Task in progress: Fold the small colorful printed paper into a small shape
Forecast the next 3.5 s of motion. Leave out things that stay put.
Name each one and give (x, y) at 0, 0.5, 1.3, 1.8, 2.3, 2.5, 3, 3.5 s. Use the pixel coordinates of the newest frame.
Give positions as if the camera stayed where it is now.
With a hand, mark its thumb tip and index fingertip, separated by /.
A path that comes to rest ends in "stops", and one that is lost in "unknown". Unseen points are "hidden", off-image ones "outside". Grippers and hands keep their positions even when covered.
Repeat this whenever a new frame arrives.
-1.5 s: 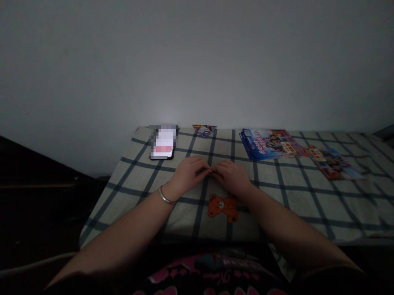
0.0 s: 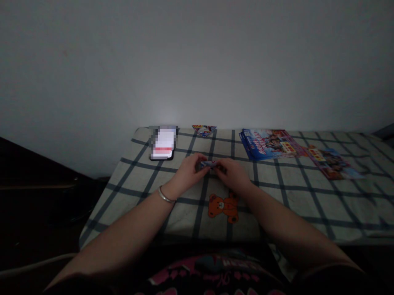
small folded colorful printed paper: (208, 165) (210, 165) (211, 167) (211, 168) (212, 169) stops
left hand: (207, 167)/(206, 162) (207, 167)/(208, 168) (209, 167)/(212, 165) (210, 168)/(211, 168) (210, 168)/(211, 170) (209, 167)/(209, 170) (203, 169)/(210, 171) (206, 167)/(206, 171)
right hand: (216, 169)/(213, 167) (215, 167)/(213, 167) (214, 168)/(213, 170) (213, 169)/(213, 171) (214, 169)/(214, 172) (215, 167)/(216, 171) (216, 167)/(217, 170) (219, 164)/(220, 160)

